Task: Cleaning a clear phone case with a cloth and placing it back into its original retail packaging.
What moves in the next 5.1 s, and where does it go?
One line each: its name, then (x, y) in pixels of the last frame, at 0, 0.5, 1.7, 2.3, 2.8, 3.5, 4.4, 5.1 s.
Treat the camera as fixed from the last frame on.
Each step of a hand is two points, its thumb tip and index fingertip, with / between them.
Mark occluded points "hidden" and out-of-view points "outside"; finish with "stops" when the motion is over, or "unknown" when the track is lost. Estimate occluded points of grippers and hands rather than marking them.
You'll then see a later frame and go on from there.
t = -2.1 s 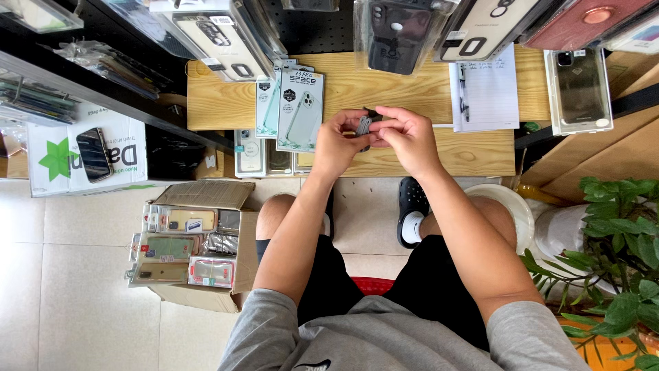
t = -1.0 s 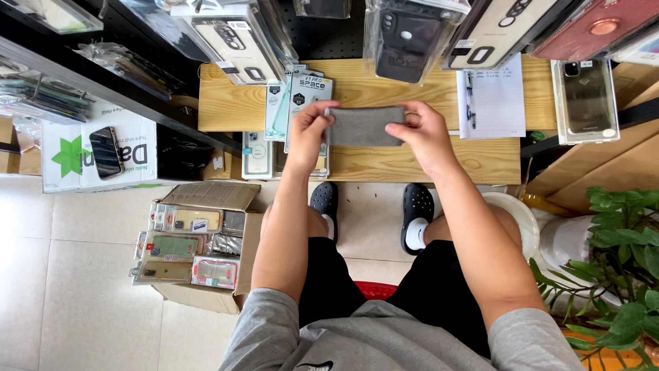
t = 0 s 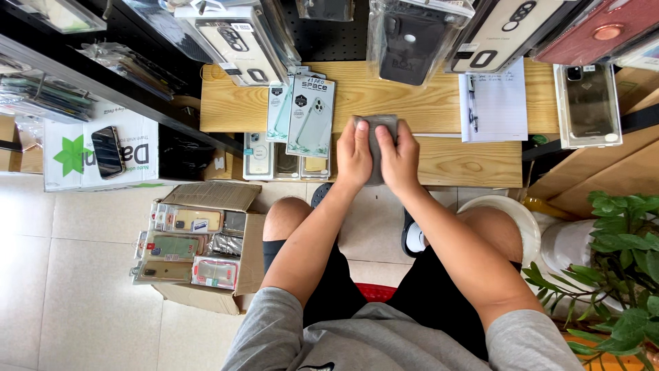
gray cleaning cloth: (375, 147) (367, 140) (369, 124) (335, 179) (429, 131) (395, 165) (412, 133) (371, 139)
white and mint phone case box: (311, 115) (311, 115) (372, 147) (325, 122) (346, 137) (378, 147) (397, 148) (346, 154)
left hand: (358, 121)/(368, 134) (339, 106)/(350, 117) (343, 128)/(366, 114) (293, 124)/(344, 111) (340, 157)/(355, 111) (371, 195)/(392, 144) (373, 190)/(394, 144) (306, 132)/(323, 124)
right hand: (385, 125)/(386, 134) (361, 138)/(371, 141) (372, 138)/(369, 120) (334, 198)/(315, 191) (427, 144)/(428, 136) (415, 180)/(393, 165) (431, 131)/(411, 129) (382, 154)/(374, 132)

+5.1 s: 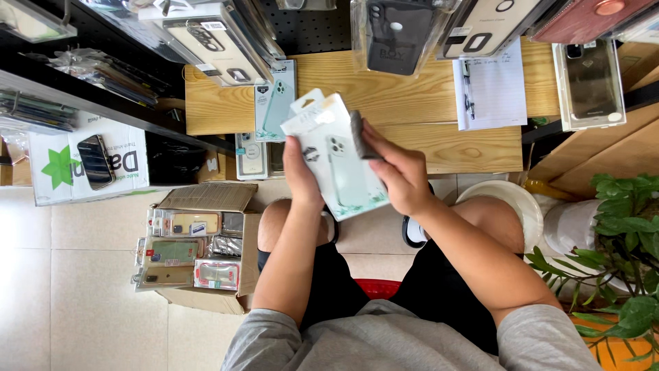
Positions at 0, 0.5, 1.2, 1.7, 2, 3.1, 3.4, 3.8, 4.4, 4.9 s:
gray cleaning cloth: (360, 138) (367, 166) (389, 122) (339, 182) (371, 155) (323, 190) (354, 157) (347, 151) (351, 148) (371, 164)
white and mint phone case box: (335, 157) (300, 135) (371, 176) (306, 130) (327, 145) (295, 140) (307, 137) (302, 137) (303, 139) (318, 132)
left hand: (293, 133)/(311, 122) (248, 129)/(280, 104) (347, 135)/(385, 132) (264, 119)/(307, 94) (303, 116)/(312, 97) (251, 116)/(274, 112) (258, 136)/(284, 121) (260, 135)/(287, 109) (253, 138)/(286, 103) (264, 123)/(286, 106)
right hand: (374, 154)/(363, 130) (373, 167)/(360, 153) (371, 148)/(359, 136) (329, 210)/(311, 208) (386, 151)/(380, 138) (342, 196)/(326, 196) (358, 172)/(349, 162) (347, 171)/(336, 166) (357, 164)/(345, 159) (369, 140)/(370, 129)

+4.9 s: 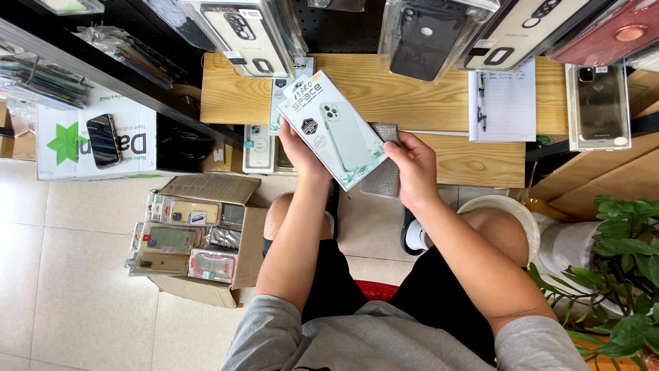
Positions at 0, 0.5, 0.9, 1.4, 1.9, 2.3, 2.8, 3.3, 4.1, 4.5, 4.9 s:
gray cleaning cloth: (383, 165) (373, 169) (391, 124) (352, 178) (406, 145) (396, 130) (366, 161) (372, 171) (433, 100) (446, 98) (446, 98)
white and mint phone case box: (334, 130) (336, 140) (375, 168) (348, 137) (353, 148) (367, 166) (361, 147) (323, 126) (360, 145) (378, 135) (365, 131)
left hand: (282, 116)/(304, 101) (335, 118)/(323, 95) (357, 136)/(380, 130) (301, 115)/(366, 104) (318, 110)/(365, 102) (339, 127)/(370, 118) (325, 122)/(379, 123) (280, 98)/(328, 84) (355, 146)/(367, 105) (393, 164)/(366, 99) (386, 144)/(368, 104)
right hand: (384, 142)/(386, 131) (379, 153)/(380, 145) (377, 138)/(377, 115) (331, 206)/(316, 182) (409, 153)/(411, 128) (373, 165)/(361, 133) (344, 182)/(329, 165) (369, 175)/(369, 173) (423, 105)/(442, 80) (398, 140)/(400, 121) (386, 140)/(394, 130)

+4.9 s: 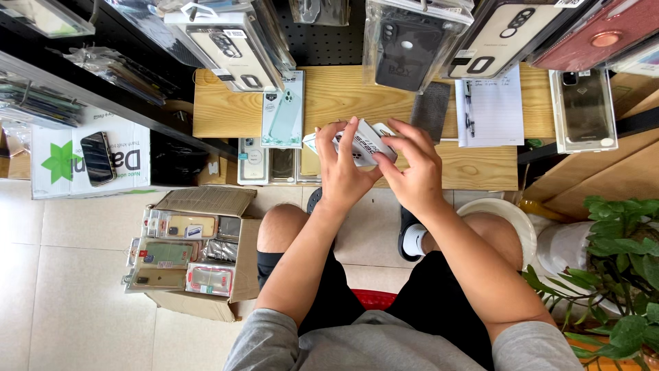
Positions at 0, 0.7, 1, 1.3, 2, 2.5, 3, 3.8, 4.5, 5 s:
white and mint phone case box: (355, 143) (356, 138) (363, 138) (360, 139) (368, 145) (366, 146) (360, 139) (361, 154) (345, 156) (298, 127)
frosted plastic sleeve: hidden hidden hidden hidden hidden hidden hidden hidden (400, 129) (418, 123)
left hand: (377, 155)/(357, 117) (375, 150)/(363, 125) (382, 149)/(369, 124) (379, 150)/(365, 122) (385, 151)/(363, 131) (386, 155)/(350, 139) (386, 151)/(366, 138) (378, 179)/(385, 132) (368, 179)/(362, 116) (328, 128)/(294, 106)
right hand: (376, 152)/(384, 142) (378, 154)/(387, 145) (382, 151)/(391, 152) (381, 150)/(390, 155) (383, 161)/(379, 165) (378, 177)/(368, 167) (390, 147)/(387, 149) (395, 138)/(393, 142) (421, 128)/(430, 107) (461, 106)/(471, 98)

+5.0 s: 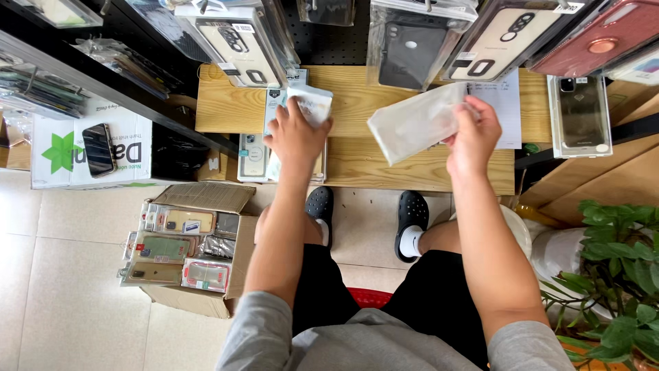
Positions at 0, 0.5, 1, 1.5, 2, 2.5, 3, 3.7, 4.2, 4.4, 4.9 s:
gray cleaning cloth: (442, 101) (442, 101) (442, 101) (442, 101) (442, 101) (442, 101) (442, 101) (442, 101) (442, 101) (442, 101) (429, 116)
white and mint phone case box: (301, 122) (287, 113) stops
frosted plastic sleeve: (418, 123) (393, 140) (402, 152) (396, 142) (395, 143) (403, 128) (339, 124) (346, 98) stops
clear phone case: (420, 122) (388, 141) (396, 154) (391, 145) (393, 144) (406, 127) (462, 105) (416, 147) (395, 162) (386, 153) (356, 146)
left hand: (329, 125)/(297, 102) (359, 127)/(337, 103) (391, 177)/(397, 153) (384, 160)/(383, 146) (358, 136)/(357, 129) (350, 136)/(347, 126) (292, 127)/(298, 122) (328, 126)/(325, 117) (373, 145)/(407, 141) (359, 134)/(408, 134) (320, 138)/(376, 127)
right hand: (461, 107)/(470, 99) (418, 113)/(428, 104) (437, 110)/(435, 103) (434, 121)/(428, 127) (421, 125)/(419, 119) (442, 107)/(443, 99) (509, 89)/(512, 91) (445, 107)/(445, 103) (413, 120)/(413, 114) (423, 119)/(418, 107) (426, 121)/(446, 111)

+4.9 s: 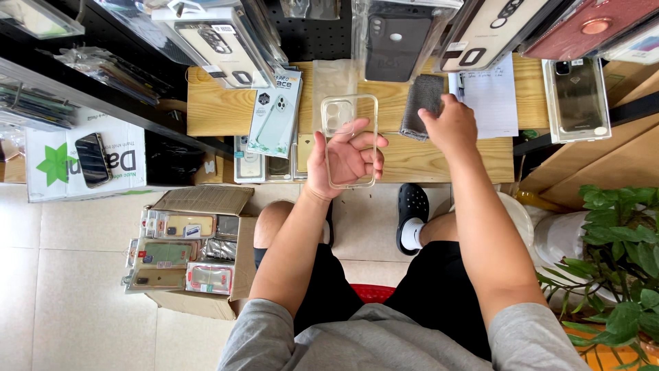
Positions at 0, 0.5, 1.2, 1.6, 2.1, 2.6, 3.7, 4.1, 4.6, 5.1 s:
gray cleaning cloth: (421, 106) (418, 113) (408, 120) (408, 106) (351, 157) (392, 131) (388, 103) (350, 154) (374, 113) (352, 125)
clear phone case: (349, 141) (344, 138) (362, 149) (372, 146) (342, 128) (345, 133) (367, 161) (329, 132) (359, 147) (354, 168)
left hand: (312, 135)/(368, 121) (309, 133)/(362, 112) (330, 135)/(355, 100) (347, 137)/(371, 104) (311, 119)/(332, 90) (335, 134)/(330, 90) (356, 152)/(357, 110) (303, 128)/(317, 93) (364, 141)/(350, 104) (339, 138)/(344, 121)
right hand: (420, 112)/(440, 100) (419, 114)/(430, 107) (415, 115)/(422, 106) (414, 120)/(421, 107) (333, 190)/(320, 173) (400, 132)/(401, 131) (381, 134)/(377, 113) (341, 183)/(328, 171) (388, 129)/(387, 118) (369, 150)/(351, 141)

